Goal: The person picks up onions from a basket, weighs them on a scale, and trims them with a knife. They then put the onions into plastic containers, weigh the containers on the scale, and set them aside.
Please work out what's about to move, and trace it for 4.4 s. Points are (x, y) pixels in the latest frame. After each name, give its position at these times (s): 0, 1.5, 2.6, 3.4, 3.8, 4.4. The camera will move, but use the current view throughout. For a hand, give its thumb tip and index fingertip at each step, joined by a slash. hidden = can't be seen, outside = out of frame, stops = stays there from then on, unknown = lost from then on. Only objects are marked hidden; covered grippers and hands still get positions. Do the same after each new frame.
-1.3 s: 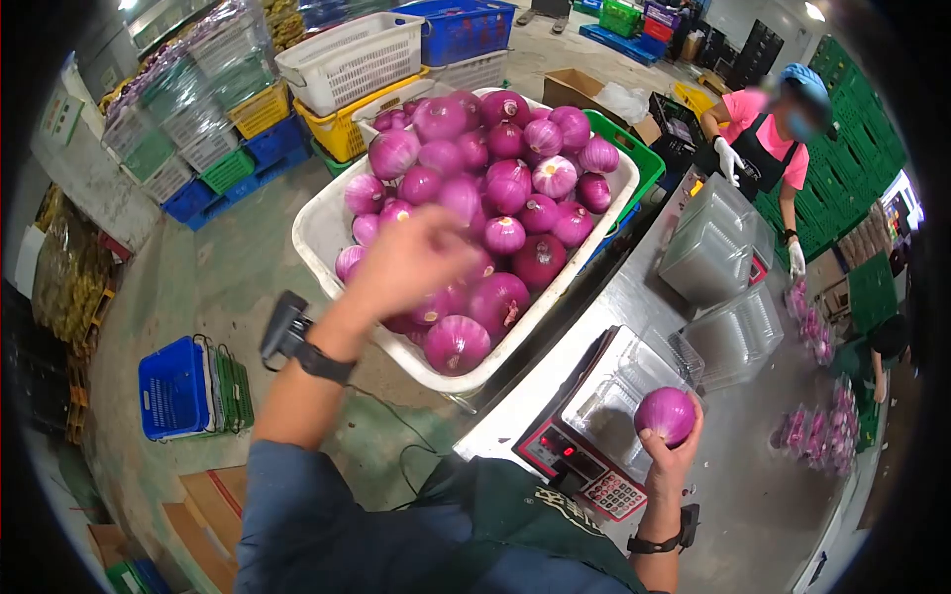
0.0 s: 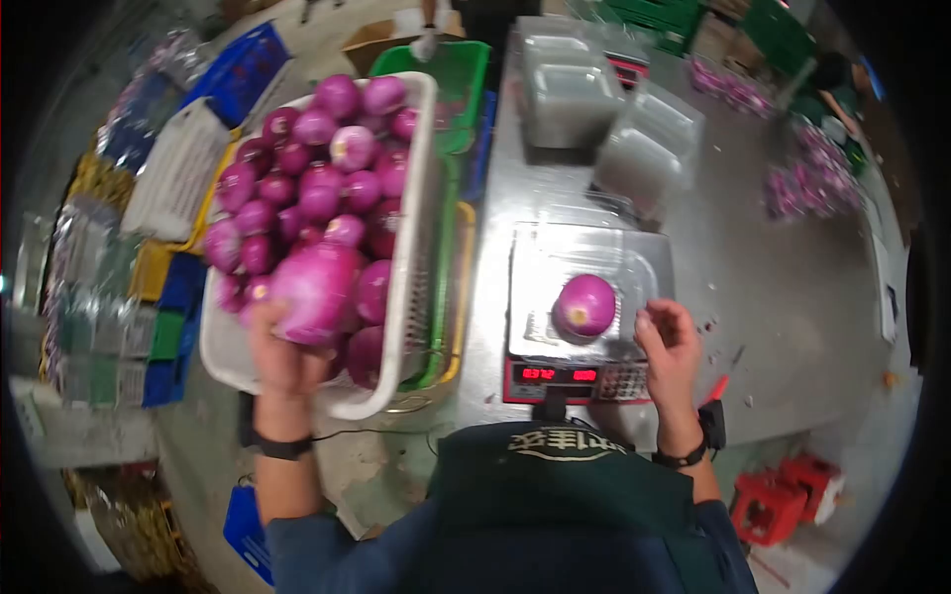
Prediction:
small round red onion: (585, 304) (595, 314) (569, 327) stops
large oval red onion: (315, 293) (677, 325) (623, 306) (615, 315) (613, 316) (639, 321)
left hand: (275, 301)/(307, 263) (606, 335)/(604, 290) (579, 348)/(568, 299) stops
right hand: (637, 321)/(646, 302) (671, 345)/(687, 304) (610, 326)/(647, 283) (604, 334)/(635, 301) (609, 337)/(636, 301) (622, 344)/(668, 295)

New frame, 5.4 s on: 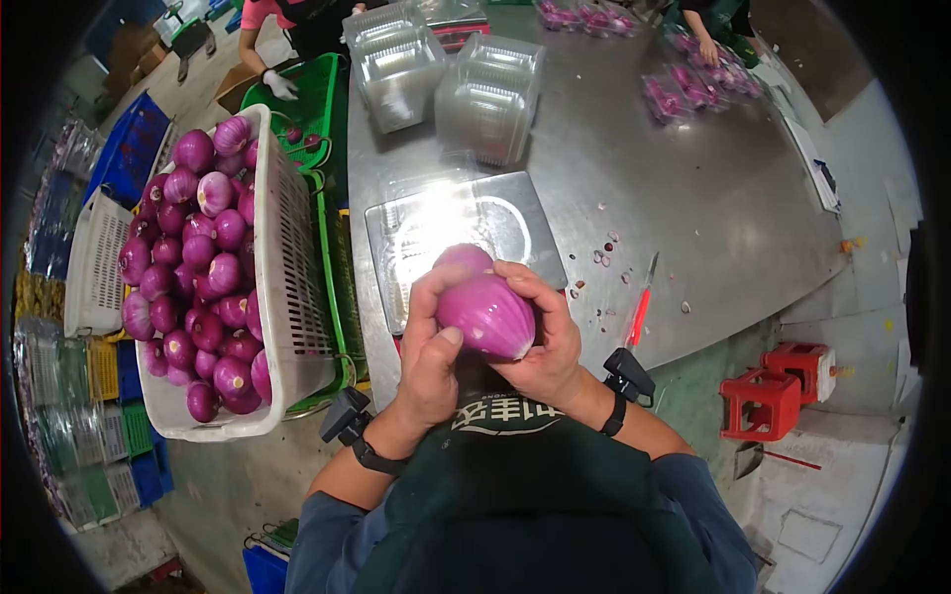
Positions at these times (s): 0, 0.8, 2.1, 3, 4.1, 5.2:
large oval red onion: (486, 316) (555, 378) hidden hidden hidden hidden
large round red onion: hidden hidden hidden (147, 324) hidden (342, 327)
left hand: (459, 334)/(460, 269) (526, 371)/(533, 344) (168, 411)/(164, 397) (143, 375)/(133, 369) (151, 297)/(130, 295) (340, 396)/(250, 315)
right hand: (471, 348)/(508, 284) (526, 394)/(568, 349) (623, 403)/(625, 395) (572, 286)/(576, 278) (511, 261)/(516, 253) (367, 387)/(339, 277)

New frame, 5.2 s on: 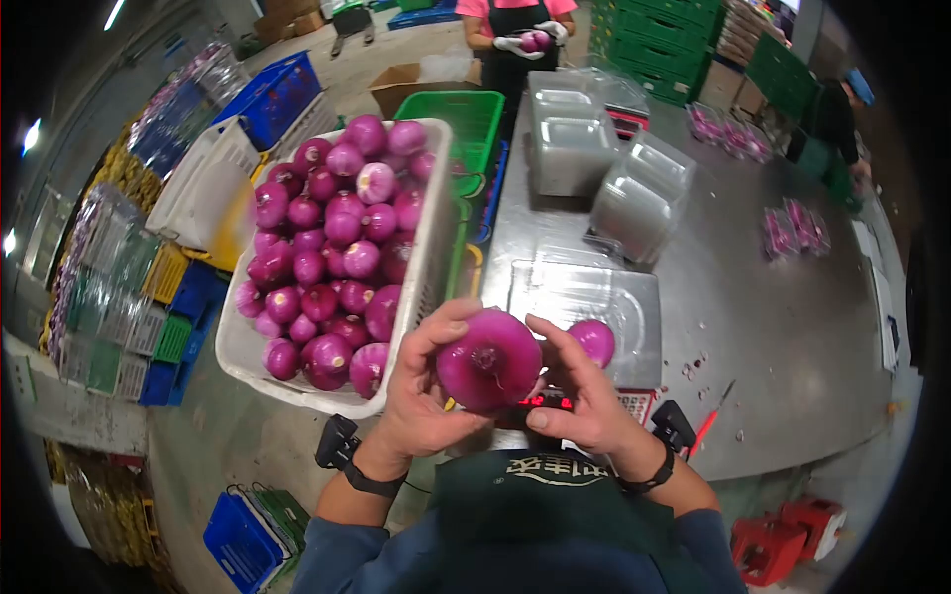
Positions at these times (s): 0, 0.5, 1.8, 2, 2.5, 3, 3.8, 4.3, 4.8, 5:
small round red onion: (590, 343) (590, 343) (589, 339) (595, 347) (595, 347) (595, 347) (748, 280) hidden hidden hidden
large round red onion: (489, 359) (606, 376) (539, 356) (548, 351) (548, 351) (548, 351) (746, 250) (765, 227) (781, 205) hidden
clear plastic clamshell container: (569, 309) (569, 309) (569, 309) (563, 330) (572, 347) (613, 346) (754, 262) (770, 236) (783, 214) (786, 221)
left hand: (497, 419)/(462, 327) (615, 417)/(618, 334) (535, 354)/(513, 320) (494, 351)/(482, 338) (517, 374)/(520, 370) (568, 363)/(569, 349) (460, 321)/(434, 331) unknown
right hand: (524, 420)/(528, 323) (619, 413)/(643, 340) (606, 346)/(630, 311) (624, 298)/(637, 286) (628, 403)/(623, 337) (663, 389)/(669, 364) (756, 277)/(770, 280) unknown

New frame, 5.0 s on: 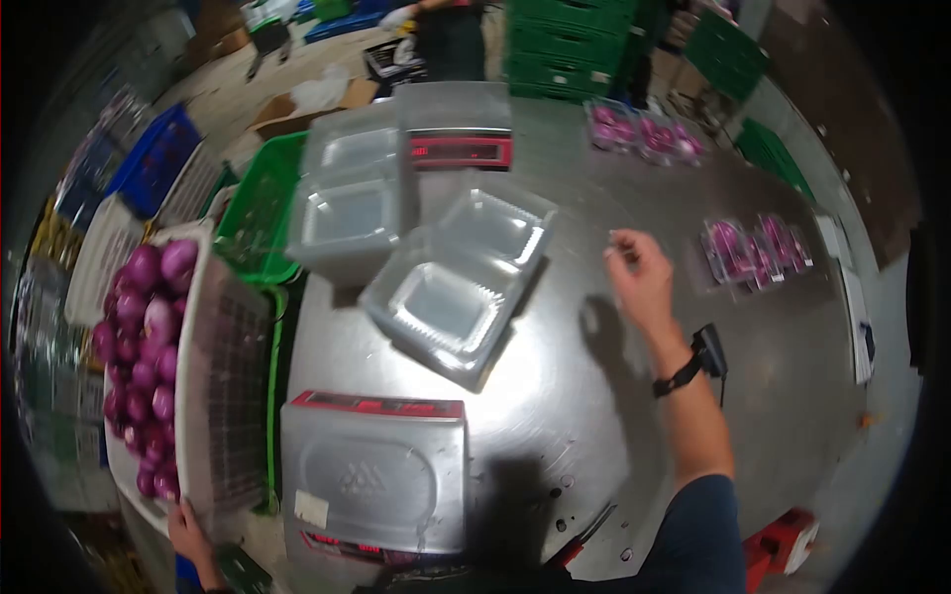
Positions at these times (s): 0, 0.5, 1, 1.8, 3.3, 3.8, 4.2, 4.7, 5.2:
clear plastic clamshell container: (461, 282) (438, 282) (435, 294) (308, 491) stops
small red onion: hidden hidden (123, 498) (154, 527) (317, 571) (344, 578) (354, 550) (329, 538) (328, 550)
small pale red onion: hidden hidden hidden hidden (128, 373) (118, 372) (120, 481) (287, 511) (296, 518)
small dark red onion: hidden hidden hidden hidden hidden (131, 407) (138, 516) (203, 524) (275, 524)
left hand: (181, 500)/(186, 512) (192, 509)/(186, 509) (128, 505)/(119, 490) (151, 552)/(147, 497) (137, 412)/(129, 367) (118, 373)/(120, 354) (103, 476)/(110, 450) (298, 532)/(279, 494) (279, 526)/(269, 506)
right hand: (612, 253)/(616, 238) (399, 338)/(421, 340) (425, 315)/(450, 320) (167, 557)/(133, 526) (284, 570)/(313, 558) (311, 580)/(341, 565) (329, 567)/(351, 533) (328, 560)/(318, 535) (330, 563)/(320, 543)

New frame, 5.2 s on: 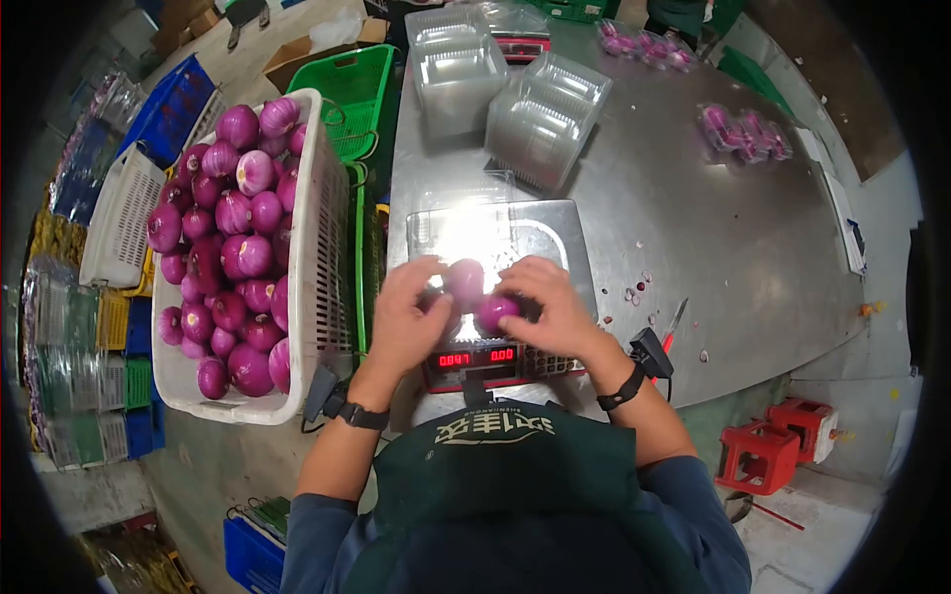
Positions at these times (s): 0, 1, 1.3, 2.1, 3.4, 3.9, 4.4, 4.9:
clear plastic clamshell container: (468, 275) (468, 293) (515, 292) (708, 160) (707, 143) stops
small red onion: (498, 313) (495, 310) (559, 307) (726, 166) hidden hidden hidden hidden
small pale red onion: (464, 281) (473, 279) (535, 274) (729, 153) hidden hidden hidden hidden
small dark red onion: (431, 307) (439, 314) (493, 300) (712, 142) hidden hidden hidden hidden
clear plastic clamshell container: hidden hidden hidden (577, 100) (475, 236) (468, 267) stops
large dark red onion: hidden hidden hidden hidden (193, 260) (181, 282) (259, 352) (383, 394)
red-handled knife: (670, 334) (670, 334) (670, 334) (670, 334) hidden hidden (639, 358) (651, 374)
left hand: (443, 299)/(441, 264) (411, 337)/(410, 343) (470, 320)/(466, 307) (501, 301)/(491, 292) (211, 266)/(189, 260) (194, 299)/(173, 266) (234, 370)/(244, 317) (366, 434)/(352, 335)
right hand: (507, 321)/(500, 290) (535, 337)/(535, 269) (577, 332)/(585, 301) (710, 165)/(704, 172) (492, 242)/(493, 245) (613, 281)/(622, 268) (658, 349)/(682, 331) (670, 365)/(702, 364)

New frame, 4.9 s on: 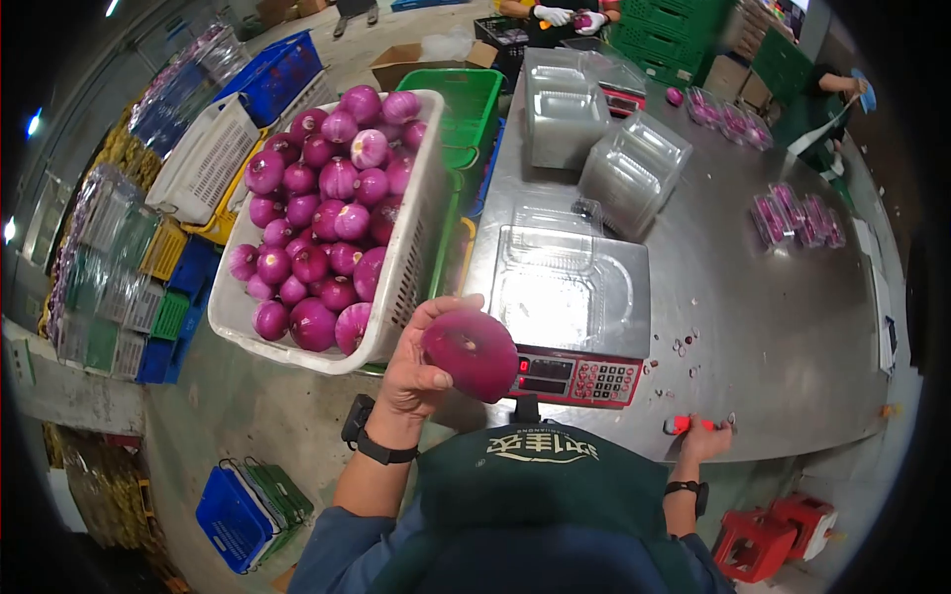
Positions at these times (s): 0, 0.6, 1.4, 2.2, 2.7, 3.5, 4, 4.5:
large dark red onion: (471, 353) (533, 354) (626, 384) (647, 396) (596, 359) (596, 299) (619, 293) (609, 281)
red-handled knife: (681, 425) (701, 389) (628, 419) (718, 404) (721, 395) stops
pale purple onion: hidden hidden hidden hidden hidden (240, 261) (211, 243) (483, 279)
left hand: (447, 383)/(456, 298) (506, 343)/(546, 305) (622, 430)/(633, 347) (639, 430)/(656, 351) (583, 335)/(604, 318) (236, 269)/(240, 248) (223, 256)/(207, 234) (507, 316)/(481, 249)
right hand: (700, 420)/(729, 424) (691, 400)/(698, 386) (635, 424)/(659, 377) (714, 410)/(727, 404) (562, 412)/(615, 339) (610, 301)/(604, 284) (612, 309)/(636, 270) (595, 301)/(624, 258)

